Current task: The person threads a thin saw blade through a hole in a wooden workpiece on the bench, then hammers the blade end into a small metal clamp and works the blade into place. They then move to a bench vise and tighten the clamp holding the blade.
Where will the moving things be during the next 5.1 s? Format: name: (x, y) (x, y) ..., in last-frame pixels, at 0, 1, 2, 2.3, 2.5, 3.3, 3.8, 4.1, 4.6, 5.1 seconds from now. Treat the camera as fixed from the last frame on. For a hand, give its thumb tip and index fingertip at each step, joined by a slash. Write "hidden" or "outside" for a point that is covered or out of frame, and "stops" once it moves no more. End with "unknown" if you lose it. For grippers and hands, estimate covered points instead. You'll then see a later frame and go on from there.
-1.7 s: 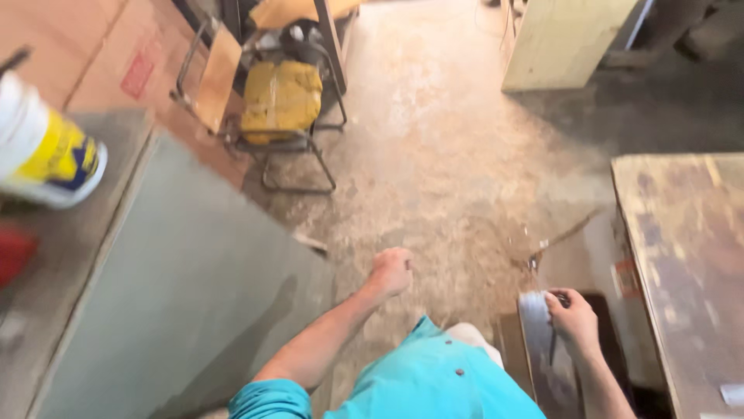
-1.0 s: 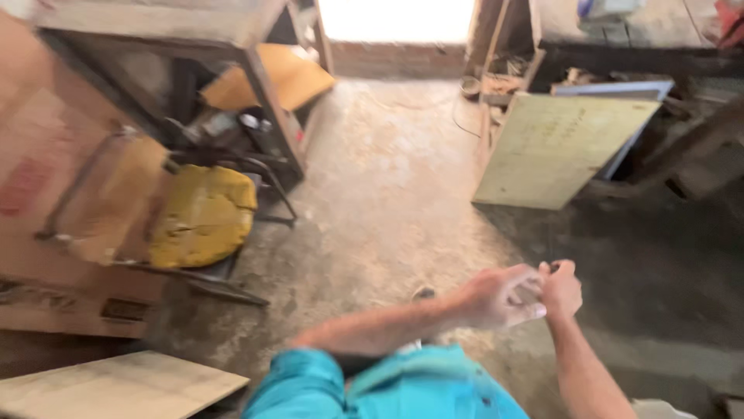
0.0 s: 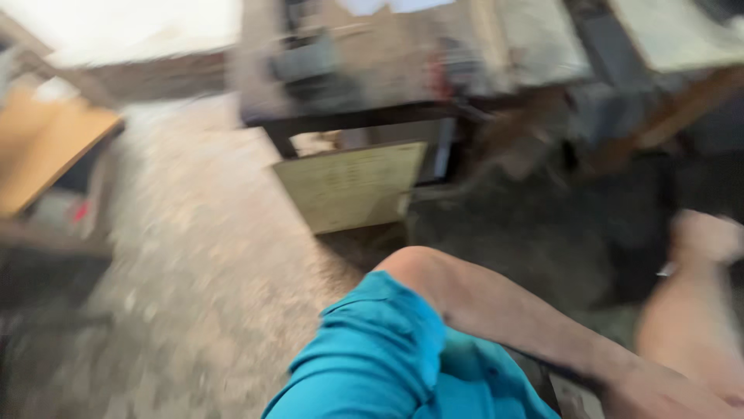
small metal clamp with thin saw blade: hidden (741, 154) (676, 20) (666, 19) (666, 19) (685, 7) outside outside outside outside
left hand: outside outside/(742, 145) (687, 25)/(674, 23) (673, 20)/(659, 21) (675, 24)/(661, 24) (693, 12)/(679, 6) (713, 1)/outside outside outside outside
right hand: (684, 209)/(717, 193) (738, 153)/(736, 148) outside outside/(735, 30) outside/(725, 16) outside outside outside outside outside

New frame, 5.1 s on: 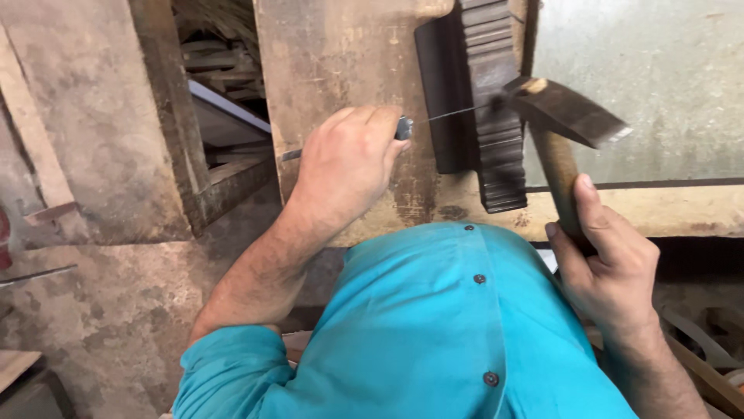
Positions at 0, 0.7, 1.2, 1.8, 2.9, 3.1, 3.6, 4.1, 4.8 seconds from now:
small metal clamp with thin saw blade: (403, 128) (409, 120) (418, 114) (437, 112) (468, 100) (469, 101) (467, 108) (469, 103) (456, 109)
hammer with wooden handle: (556, 157) (548, 148) (543, 144) (545, 143) (532, 146) (524, 148) (549, 147) (535, 144) (542, 149)
left hand: (406, 146)/(393, 126) (413, 139)/(395, 122) (419, 133)/(402, 118) (438, 130)/(420, 115) (467, 118)/(450, 104) (466, 121)/(451, 105) (467, 105)/(450, 87) (462, 91)/(448, 99) (449, 95)/(435, 102)
right hand: (552, 224)/(580, 173) (546, 222)/(572, 170) (542, 223)/(568, 168) (543, 223)/(571, 166) (533, 223)/(556, 167) (530, 224)/(552, 168) (544, 227)/(574, 171) (541, 225)/(563, 167) (544, 225)/(567, 166)

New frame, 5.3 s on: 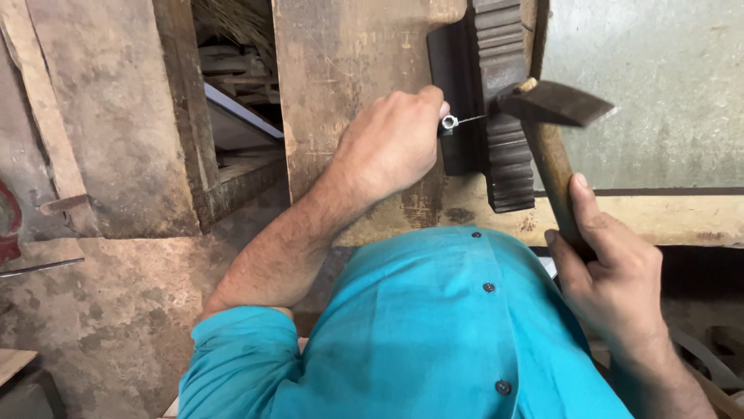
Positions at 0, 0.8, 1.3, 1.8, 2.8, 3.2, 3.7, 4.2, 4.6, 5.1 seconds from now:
small metal clamp with thin saw blade: (449, 123) (422, 130) (412, 135) (405, 138) (381, 150) (381, 150) (377, 151) (378, 150) (377, 149) (384, 155)
hammer with wooden handle: (549, 154) (554, 141) (552, 140) (553, 142) (552, 147) (584, 143) (584, 147) (580, 154) (550, 145) (642, 181)
left hand: (441, 110)/(425, 119) (414, 117)/(405, 123) (404, 124)/(393, 129) (398, 125)/(386, 134) (375, 135)/(361, 145) (372, 136)/(361, 145) (383, 170)/(381, 134) (384, 168)/(378, 132) (383, 168)/(377, 133) (388, 173)/(390, 140)
right hand: (551, 233)/(574, 173) (560, 229)/(582, 166) (560, 226)/(581, 165) (563, 225)/(584, 164) (558, 230)/(582, 169) (573, 227)/(610, 164) (575, 233)/(614, 172) (564, 230)/(605, 170) (557, 235)/(582, 172) (599, 270)/(635, 235)

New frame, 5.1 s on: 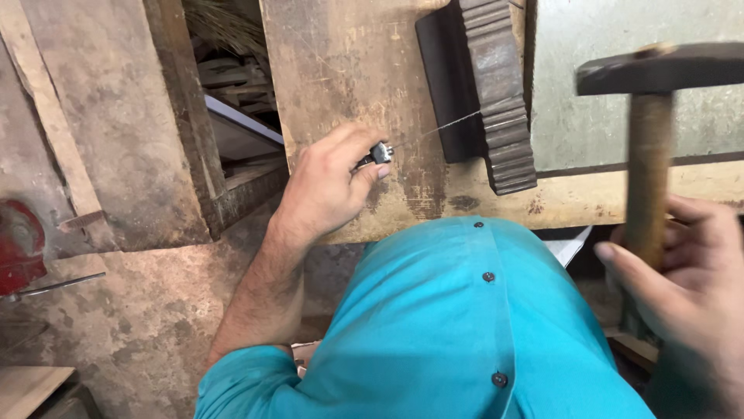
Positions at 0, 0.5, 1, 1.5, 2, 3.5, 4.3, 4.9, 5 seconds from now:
small metal clamp with thin saw blade: (381, 152) (420, 148) (418, 142) (428, 141) (429, 138) (429, 133) (429, 133) (435, 135) (436, 135)
hammer with wooden handle: (649, 157) (688, 185) (614, 226) (585, 214) (578, 208) (583, 208) (587, 213) (601, 207) (597, 206)
left hand: (386, 170)/(386, 137) (427, 167)/(440, 139) (409, 167)/(460, 134) (413, 171)/(462, 131) (412, 162)/(462, 125) (414, 158)/(460, 121) (413, 157)/(461, 122) (420, 156)/(474, 121) (421, 158)/(478, 123)
right hand: (611, 252)/(647, 214) (607, 271)/(637, 242) (584, 289)/(634, 237) (565, 287)/(616, 239) (566, 287)/(610, 236) (571, 284)/(616, 234) (570, 282)/(615, 230) (578, 285)/(630, 230) (575, 285)/(626, 229)

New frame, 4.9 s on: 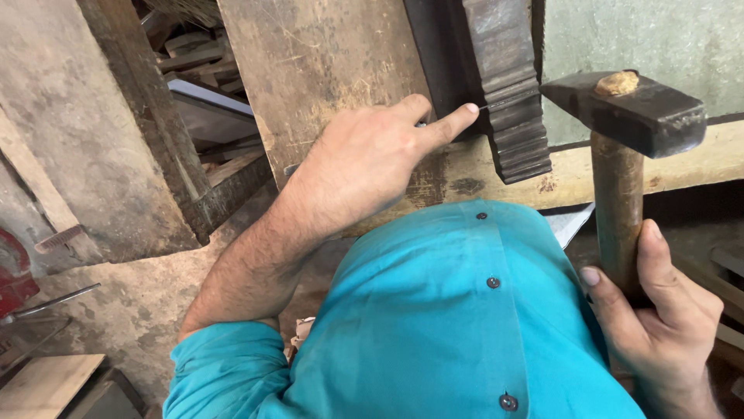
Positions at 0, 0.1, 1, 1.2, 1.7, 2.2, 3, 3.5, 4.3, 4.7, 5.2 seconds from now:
small metal clamp with thin saw blade: (422, 123) (424, 123) (428, 120) (430, 118) (428, 118) (428, 118) (428, 120) (445, 116) stops
hammer with wooden handle: (617, 189) (612, 186) (599, 207) (586, 189) (598, 205) (585, 187) (609, 193) (600, 200) (615, 201) (589, 191) (601, 198)
left hand: (407, 149)/(467, 104) (409, 150)/(471, 105) (414, 149)/(473, 103) (416, 147)/(474, 101) (416, 148)/(471, 102) (415, 149)/(473, 102) (412, 148)/(469, 102) (428, 144)/(477, 98) (427, 146)/(475, 99) stops
right hand: (590, 274)/(651, 216) (587, 274)/(646, 213) (578, 274)/(627, 224) (576, 275)/(623, 220) (577, 273)/(627, 220) (576, 274)/(622, 217) (584, 279)/(642, 222) (578, 277)/(633, 224) (586, 282)/(646, 230) (577, 275)/(632, 223) (580, 275)/(634, 223)

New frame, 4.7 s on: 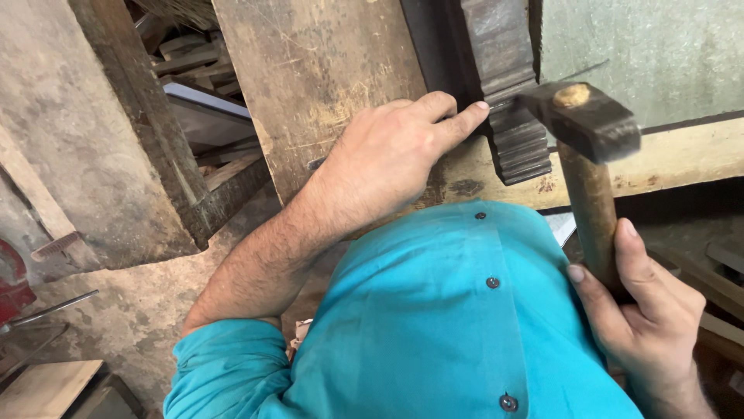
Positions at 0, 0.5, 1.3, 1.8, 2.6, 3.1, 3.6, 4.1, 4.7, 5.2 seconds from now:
small metal clamp with thin saw blade: (448, 118) (449, 117) (448, 117) (449, 117) (451, 117) (450, 116) (450, 116) (465, 112) (470, 109) (471, 108)
hammer with wooden handle: (589, 191) (602, 198) (592, 188) (596, 196) (591, 211) (579, 192) (578, 191) (601, 196) (577, 196) (592, 216)
left hand: (429, 149)/(481, 101) (428, 153)/(480, 101) (431, 151)/(480, 99) (428, 152)/(480, 102) (434, 146)/(481, 98) (434, 147)/(481, 98) (433, 149)/(481, 96) (448, 137)/(480, 103) (451, 135)/(481, 105) (453, 139)/(479, 105)
right hand: (579, 274)/(633, 222) (582, 273)/(635, 222) (580, 274)/(630, 218) (579, 271)/(632, 219) (571, 277)/(620, 225) (571, 275)/(616, 221) (570, 273)/(616, 220) (581, 279)/(634, 221) (570, 277)/(614, 225) (571, 277)/(619, 226)

